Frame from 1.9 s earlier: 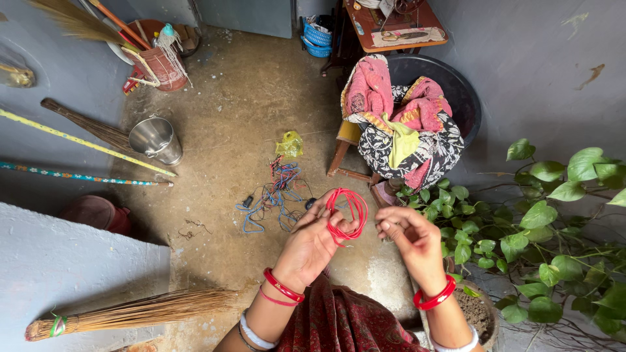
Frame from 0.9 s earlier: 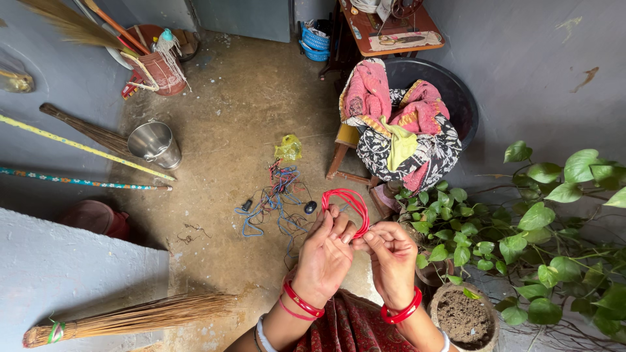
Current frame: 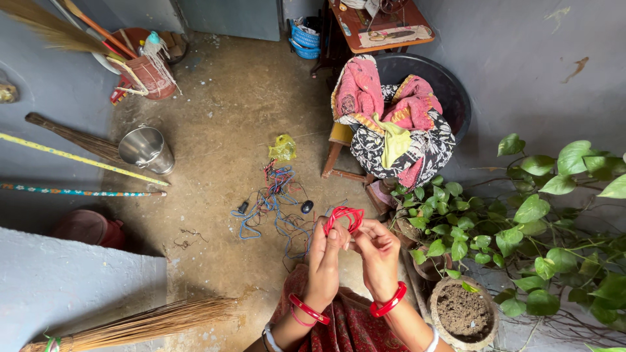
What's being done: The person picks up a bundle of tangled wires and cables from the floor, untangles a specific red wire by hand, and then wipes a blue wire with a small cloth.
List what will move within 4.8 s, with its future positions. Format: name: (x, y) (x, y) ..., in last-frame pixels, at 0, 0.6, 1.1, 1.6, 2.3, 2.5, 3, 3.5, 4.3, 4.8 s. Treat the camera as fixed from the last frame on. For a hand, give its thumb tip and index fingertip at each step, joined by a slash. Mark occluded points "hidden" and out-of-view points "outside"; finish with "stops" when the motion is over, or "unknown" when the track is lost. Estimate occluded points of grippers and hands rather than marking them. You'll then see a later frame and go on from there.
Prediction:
coiled red wire: (343, 221) (317, 209) (309, 193) (298, 172) (262, 158) (267, 160) (274, 159) (284, 178) (286, 179) (281, 146)
yellow plastic bag: (283, 149) (283, 149) (283, 149) (283, 149) (283, 149) (283, 149) (283, 149) (283, 149) (298, 128) (270, 132)
left hand: (334, 229)/(340, 236) (307, 211)/(311, 216) (301, 198)/(303, 202) (286, 173)/(286, 182) (258, 169)/(260, 165) (242, 175)/(241, 169) (229, 168)/(229, 167) (255, 174)/(254, 171) (295, 124)/(295, 116) (264, 132)/(272, 113)
right hand: (357, 233)/(353, 225) (336, 229)/(339, 217) (322, 213)/(322, 195) (308, 193)/(307, 175) (275, 169)/(269, 170) (276, 171)/(273, 170) (282, 172)/(283, 169) (291, 191)/(290, 189) (290, 194)/(290, 191) (284, 160)/(286, 155)

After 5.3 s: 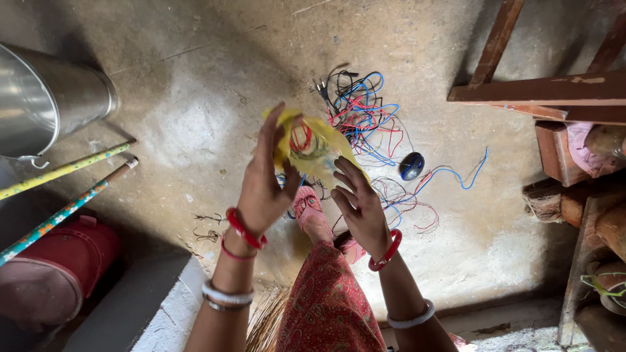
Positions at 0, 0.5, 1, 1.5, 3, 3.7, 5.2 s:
coiled red wire: (301, 138) (252, 64) (252, 64) (252, 64) hidden hidden hidden
yellow plastic bag: (308, 145) (269, 117) stops
long blue wire: (430, 174) (430, 174) (431, 171) (452, 202) (606, 169) outside outside
tangled bundle of wires: (360, 127) (360, 127) (360, 127) (360, 127) (453, 297) (401, 277) (401, 277)
left hand: (287, 167)/(277, 106) (293, 143)/(265, 105) (351, 191)/(338, 168) (347, 238)/(339, 216) outside unknown
right hand: (333, 194)/(343, 160) (345, 214)/(344, 201) (416, 179)/(421, 174) (446, 210)/(435, 209) unknown

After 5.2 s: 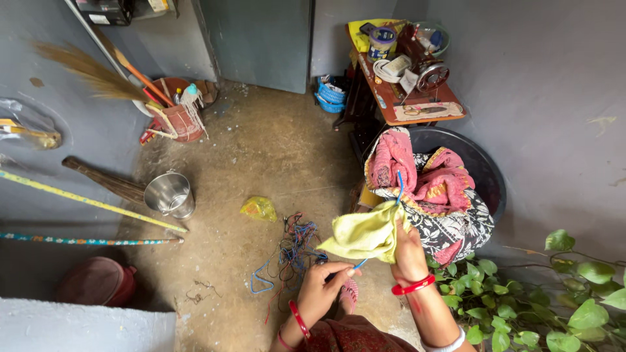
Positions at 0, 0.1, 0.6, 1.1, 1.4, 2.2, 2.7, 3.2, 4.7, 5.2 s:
long blue wire: (361, 263) (364, 262) (365, 255) (366, 235) (366, 235) (345, 238) (340, 226) (335, 238) (352, 244) (406, 246)
small yellow cloth: (366, 235) (373, 227) (400, 207) (419, 204) (389, 216) (353, 240) (352, 219) (362, 222) (385, 222) (425, 246)
left hand: (351, 270)/(356, 270) (350, 273)/(356, 273) (343, 274)/(347, 276) (346, 257)/(351, 262) (345, 259)/(351, 266) (334, 237)/(328, 237) (316, 236)/(324, 238) (326, 259)/(325, 251) (324, 260)/(323, 243) (407, 253)/(406, 264)
right hand: (396, 218)/(380, 215) (403, 209)/(389, 201) (427, 195)/(413, 186) (451, 204)/(439, 188) (420, 205)/(396, 197) (359, 233)/(350, 227) (365, 221)/(367, 213) (381, 227)/(377, 218) (397, 223)/(392, 211) (416, 238)/(413, 225)

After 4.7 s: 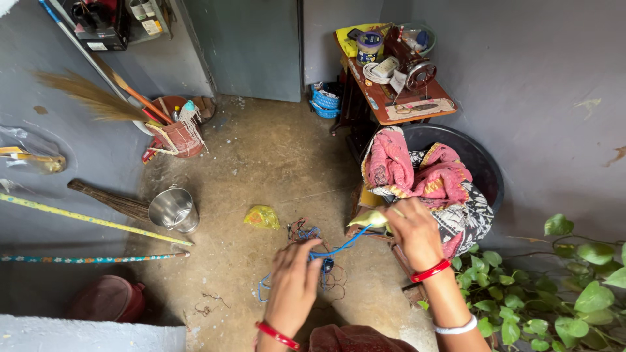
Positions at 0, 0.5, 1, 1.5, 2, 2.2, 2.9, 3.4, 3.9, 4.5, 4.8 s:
long blue wire: (345, 244) (397, 243) (401, 261) (408, 277) (396, 287) (368, 283) (395, 344) (388, 346) (329, 270) (364, 295) (397, 325)
small yellow cloth: (371, 219) (391, 237) (412, 236) (406, 268) (403, 257) (401, 271) (392, 315) (373, 294) (394, 264) (391, 277) (386, 294)
left hand: (318, 261)/(317, 245) (398, 249)/(397, 261) (386, 285)/(389, 305) (409, 278)/(407, 280) (384, 320)/(385, 342) (346, 320)/(350, 337) (392, 335)/(397, 338) outside outside (380, 342)/(346, 308) (397, 317)/(396, 314)
right hand: (389, 222)/(382, 210) (407, 235)/(403, 223) (430, 235)/(428, 227) (421, 269)/(416, 257) (417, 257)/(415, 249) (416, 267)/(414, 260) (398, 316)/(394, 304) (389, 289)/(387, 279) (402, 254)/(396, 245) (405, 276)/(401, 269) (399, 295)/(392, 280)

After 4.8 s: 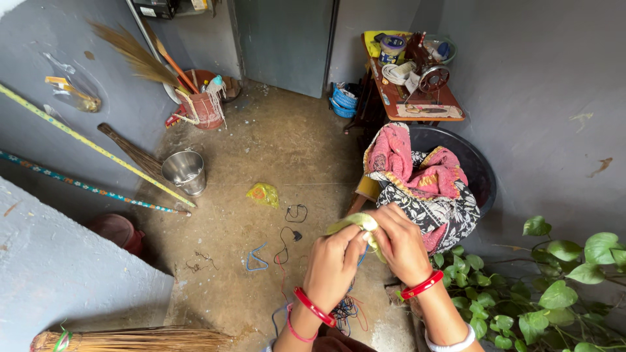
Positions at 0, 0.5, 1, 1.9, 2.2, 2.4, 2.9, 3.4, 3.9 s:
long blue wire: (363, 246) (354, 220) (309, 209) (359, 249) (370, 247) (382, 239) (370, 238) (391, 240) (375, 236)
small yellow cloth: (359, 225) (372, 207) (385, 211) (368, 238) (388, 232) (414, 216) (392, 229) (400, 224) (389, 237)
left hand: (363, 233)/(364, 236) (334, 238)/(337, 256) (241, 236)/(257, 261) (372, 243)/(363, 228) (375, 251)/(367, 241) (361, 253)/(361, 252) (352, 246)/(351, 245) (378, 250)/(379, 265) (364, 245)/(365, 263)
right hand: (370, 228)/(367, 214) (381, 209)/(385, 205) (394, 206)/(398, 201) (382, 239)/(373, 225) (399, 227)/(395, 214) (428, 217)/(423, 201) (408, 228)/(401, 213) (413, 222)/(408, 208) (396, 237)/(387, 218)

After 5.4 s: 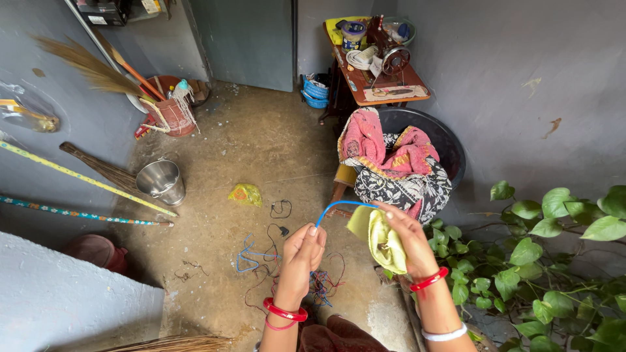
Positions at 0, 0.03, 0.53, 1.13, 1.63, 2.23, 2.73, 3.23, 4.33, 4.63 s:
long blue wire: (337, 203) (338, 203) (358, 242) (365, 252) (365, 249) (360, 245) (366, 248) stops
small yellow cloth: (380, 238) (379, 237) (380, 258) (393, 257) (393, 266) stops
left hand: (313, 229)/(322, 246) (313, 229)/(323, 247) (354, 248)/(356, 251) (360, 255)/(362, 268) (358, 256)/(361, 264) (354, 251)/(354, 249) stops
right hand: (390, 214)/(377, 205) (385, 214)/(373, 205) (363, 245)/(363, 235) (383, 243)/(382, 233) (380, 251)/(378, 235) (380, 252)/(379, 240) (374, 254)/(378, 239) (386, 240)/(379, 232) (375, 258)/(385, 232) (380, 253)/(383, 239)

